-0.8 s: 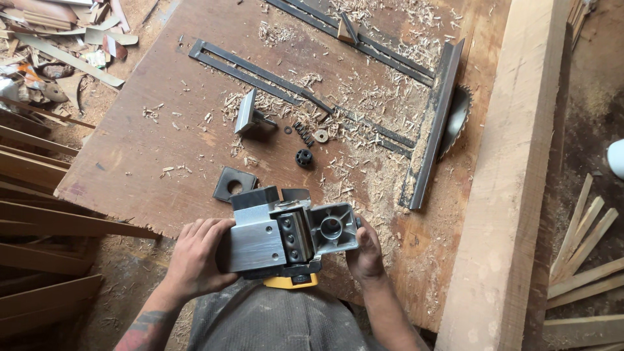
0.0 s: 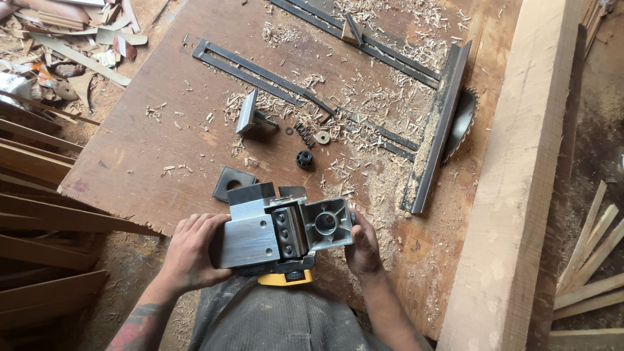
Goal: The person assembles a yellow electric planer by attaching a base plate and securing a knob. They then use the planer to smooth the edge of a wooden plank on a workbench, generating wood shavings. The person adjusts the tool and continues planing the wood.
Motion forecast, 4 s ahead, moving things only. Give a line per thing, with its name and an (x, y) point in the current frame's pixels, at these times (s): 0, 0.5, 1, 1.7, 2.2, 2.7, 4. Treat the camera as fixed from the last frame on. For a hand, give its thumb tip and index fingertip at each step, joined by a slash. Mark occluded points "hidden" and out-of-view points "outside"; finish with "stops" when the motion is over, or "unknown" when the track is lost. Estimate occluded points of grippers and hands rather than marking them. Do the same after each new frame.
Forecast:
yellow electric planer: (283, 236) (282, 233) (280, 230) (286, 234) (292, 229) (296, 236) (335, 241)
left hand: (229, 267)/(226, 215) (223, 267)/(223, 215) (224, 265)/(224, 212) (235, 266)/(229, 212) (231, 232)/(236, 212) (255, 267)/(244, 220) (286, 282)/(298, 275)
right hand: (356, 234)/(337, 210) (355, 231)/(334, 208) (355, 226)/(336, 208) (359, 235)/(340, 213) (354, 210)/(344, 197) (341, 222)/(334, 206) (348, 271)/(366, 260)

